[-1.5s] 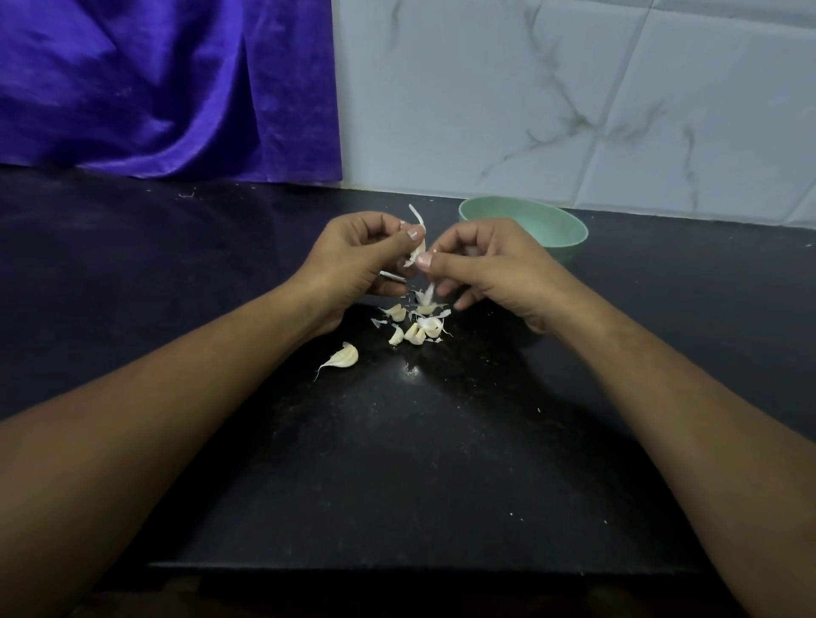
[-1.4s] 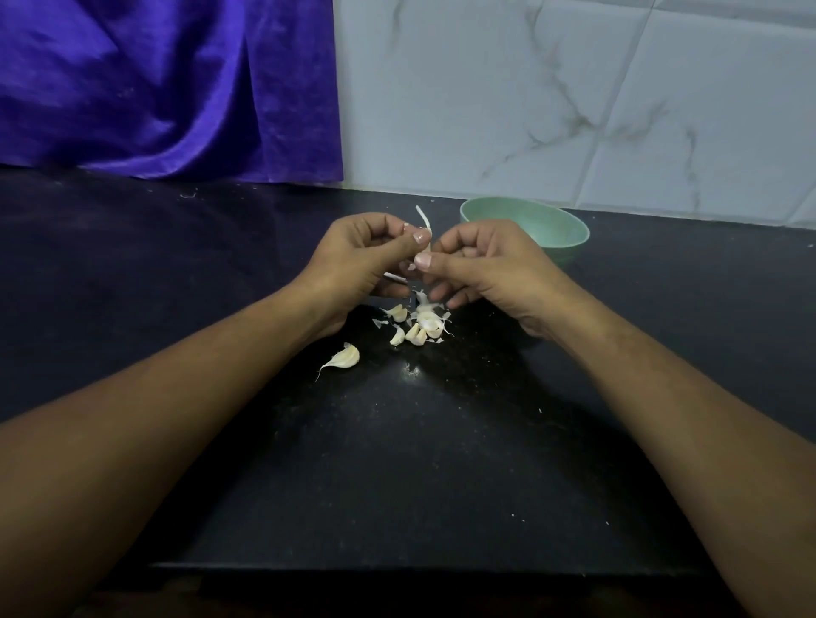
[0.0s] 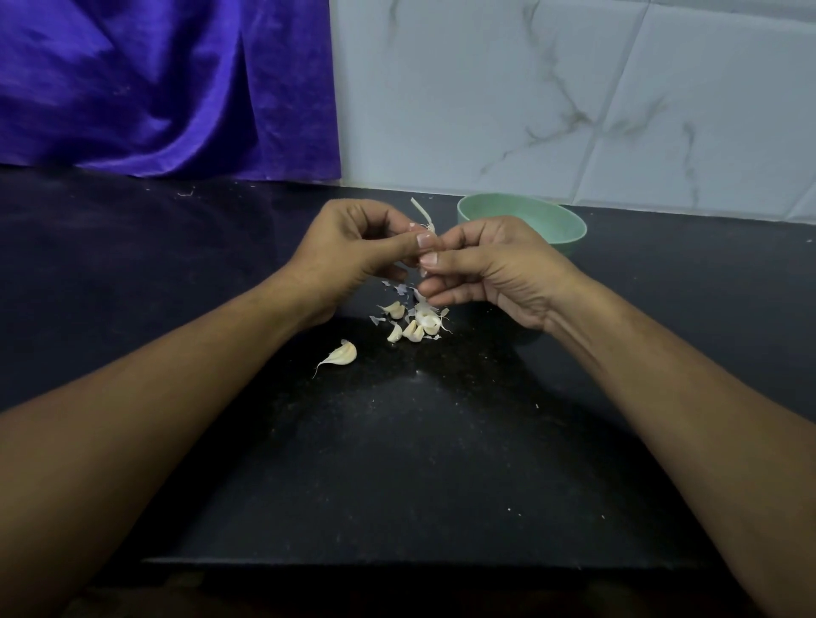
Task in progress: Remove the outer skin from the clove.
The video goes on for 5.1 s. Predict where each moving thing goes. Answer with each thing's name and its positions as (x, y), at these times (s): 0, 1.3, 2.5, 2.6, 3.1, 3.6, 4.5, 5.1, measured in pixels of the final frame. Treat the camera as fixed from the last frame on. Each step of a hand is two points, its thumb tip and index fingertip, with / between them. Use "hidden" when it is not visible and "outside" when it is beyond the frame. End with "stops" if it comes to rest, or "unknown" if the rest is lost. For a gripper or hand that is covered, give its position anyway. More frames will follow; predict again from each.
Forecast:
left hand: (429, 243)/(424, 245) (422, 248)/(410, 259) (414, 233)/(389, 267) (416, 232)/(389, 265) (419, 232)/(405, 253) (413, 221)/(405, 237) (425, 254)/(423, 235) (421, 249)/(411, 251)
right hand: (423, 270)/(423, 261) (426, 270)/(428, 266) (425, 260)/(423, 264) (421, 260)/(424, 261) (425, 255)/(420, 252) (427, 238)/(428, 233) (426, 246)/(433, 242) (427, 249)/(427, 245)

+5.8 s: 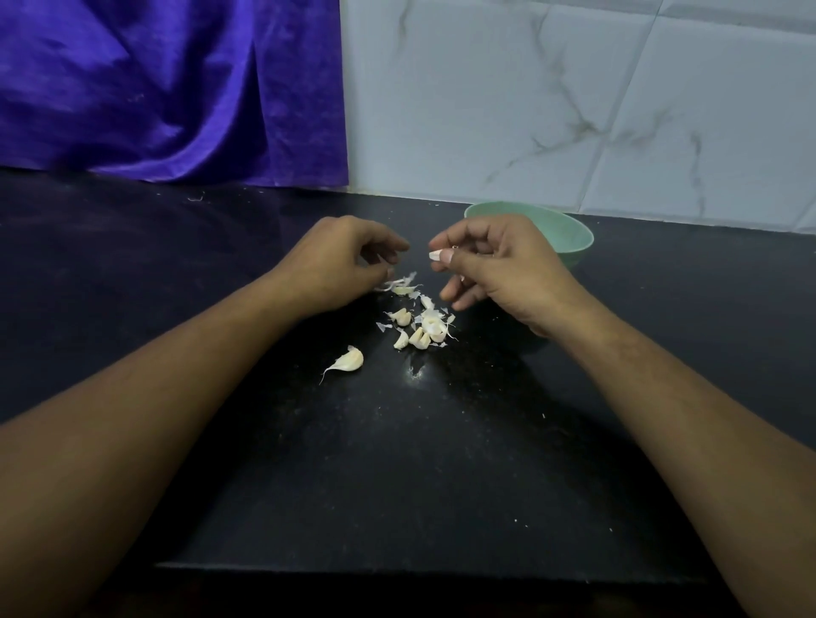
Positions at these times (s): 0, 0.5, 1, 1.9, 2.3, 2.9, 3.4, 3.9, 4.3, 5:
small garlic clove: (437, 255) (433, 252) (428, 243) (450, 281) (455, 286) (437, 287) (432, 264) (431, 259) (427, 257) (429, 271)
left hand: (389, 268)/(410, 243) (423, 253)/(420, 252) (414, 246)/(415, 240) (424, 272)/(419, 268) (435, 310)/(434, 310) (428, 277)/(431, 285) (429, 262)/(416, 268) (428, 261)/(423, 261) (423, 262)/(423, 260) (423, 266)/(414, 280)
right hand: (444, 260)/(436, 253) (438, 261)/(436, 255) (448, 252)/(443, 231) (462, 288)/(464, 278) (465, 290)/(467, 283) (445, 291)/(449, 286) (434, 274)/(438, 273) (430, 271)/(430, 274) (431, 264)/(435, 271) (436, 265)/(438, 288)

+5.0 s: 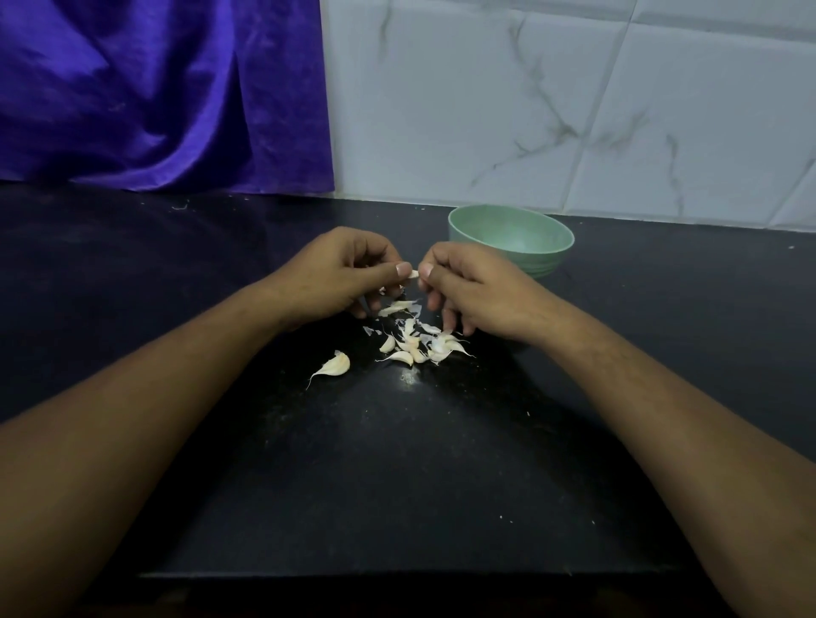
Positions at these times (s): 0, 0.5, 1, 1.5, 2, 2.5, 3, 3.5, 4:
small garlic clove: (414, 274) (412, 267) (414, 265) (422, 267) (423, 250) (425, 259) (398, 237) (399, 242) (416, 258)
left hand: (408, 270)/(400, 284) (407, 260)/(399, 280) (409, 254)/(396, 277) (419, 272)/(424, 258) (416, 260)/(418, 250) (416, 258)/(420, 253) (391, 225)/(392, 228) (395, 233)/(395, 236) (409, 257)/(409, 250)
right hand: (421, 268)/(423, 291) (423, 270)/(418, 280) (431, 273)/(424, 288) (429, 268)/(425, 288) (429, 259)/(421, 270) (429, 265)/(422, 279) (432, 270)/(429, 281) (450, 256)/(432, 260) (413, 272)/(419, 263)

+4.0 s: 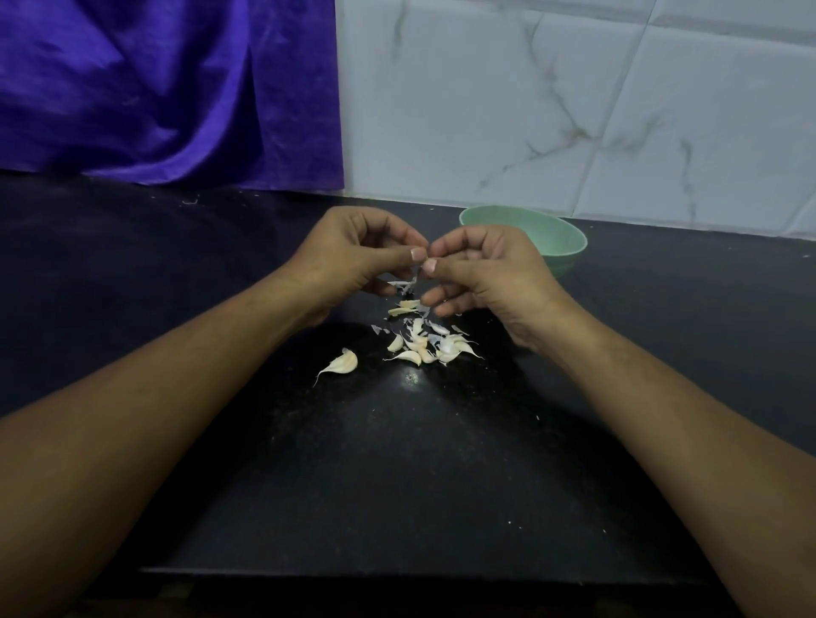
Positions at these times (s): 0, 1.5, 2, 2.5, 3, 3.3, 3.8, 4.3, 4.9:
left hand: (420, 257)/(419, 249) (424, 258)/(422, 249) (416, 255)/(420, 255) (412, 253)/(418, 256) (421, 251)/(420, 257) (417, 249)/(420, 253) (405, 242)/(405, 263) (416, 246)/(411, 264) (414, 258)/(409, 271)
right hand: (423, 271)/(430, 262) (438, 249)/(439, 243) (430, 263)/(433, 254) (427, 256)/(429, 248) (428, 260)/(425, 251) (428, 254)/(423, 249) (433, 254)/(428, 251) (428, 264)/(428, 261) (426, 267)/(423, 266)

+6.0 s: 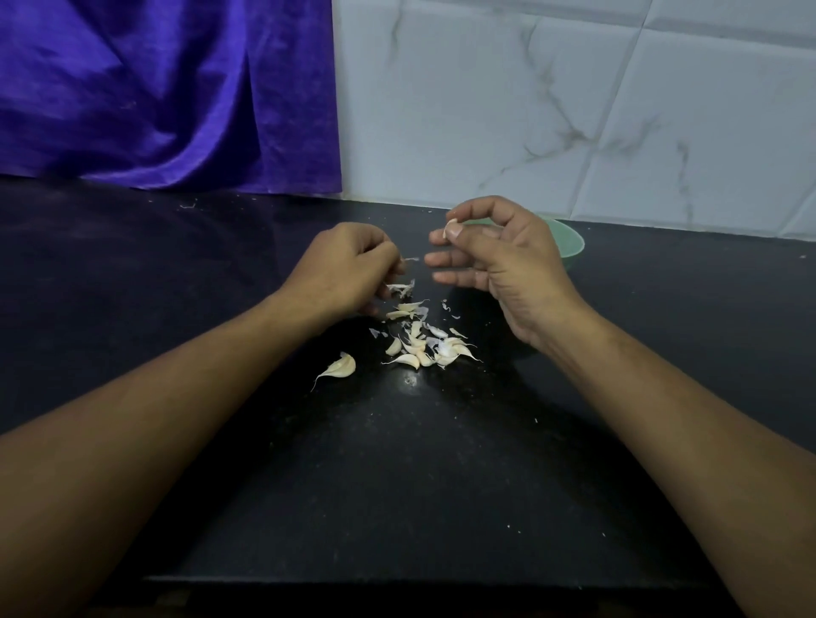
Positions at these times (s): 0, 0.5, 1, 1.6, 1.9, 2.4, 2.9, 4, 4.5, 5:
small garlic clove: (450, 227) (426, 246) (421, 250) (419, 256) (422, 247) (445, 222) (432, 241) (423, 262) (426, 241) (424, 253)
left hand: (387, 252)/(397, 274) (420, 238)/(411, 252) (412, 245)/(414, 261) (409, 253)/(409, 269) (413, 248)/(413, 262) (399, 247)/(399, 271) (398, 256)/(409, 253) (428, 248)/(409, 260) (426, 228)/(422, 248) (422, 234)/(419, 262)
right hand: (448, 233)/(450, 223) (430, 252)/(429, 250) (430, 259)/(426, 252) (424, 268)/(421, 261) (423, 259)/(423, 254) (444, 233)/(439, 226) (434, 249)/(428, 239) (434, 267)/(429, 273) (437, 259)/(430, 270) (422, 261)/(430, 254)

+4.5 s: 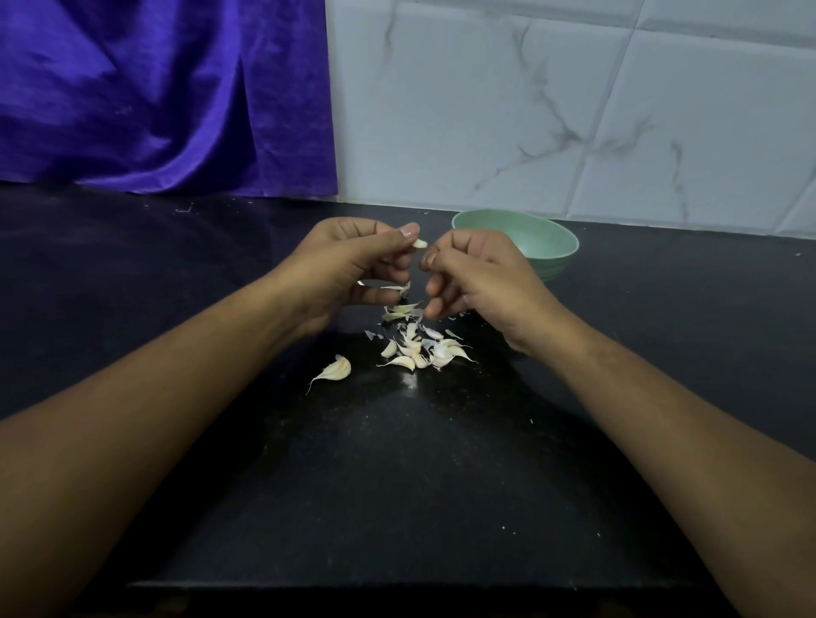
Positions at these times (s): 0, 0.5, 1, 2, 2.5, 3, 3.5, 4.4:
small garlic clove: (420, 243) (419, 255) (503, 217) hidden hidden hidden hidden hidden
thin garlic clove: hidden hidden hidden (418, 308) (412, 295) (423, 286) (428, 259) (413, 223)
left hand: (420, 230)/(416, 250) (416, 237)/(413, 264) (410, 247)/(416, 254) (412, 312)/(407, 304) (412, 298)/(406, 291) (421, 285)/(417, 278) (421, 262)/(415, 254) (402, 229)/(405, 222)
right hand: (431, 261)/(424, 272) (417, 263)/(425, 256) (511, 219)/(509, 215) (428, 310)/(429, 300) (415, 293)/(420, 299) (431, 286)/(432, 293) (430, 264)/(425, 262) (417, 274)/(414, 283)

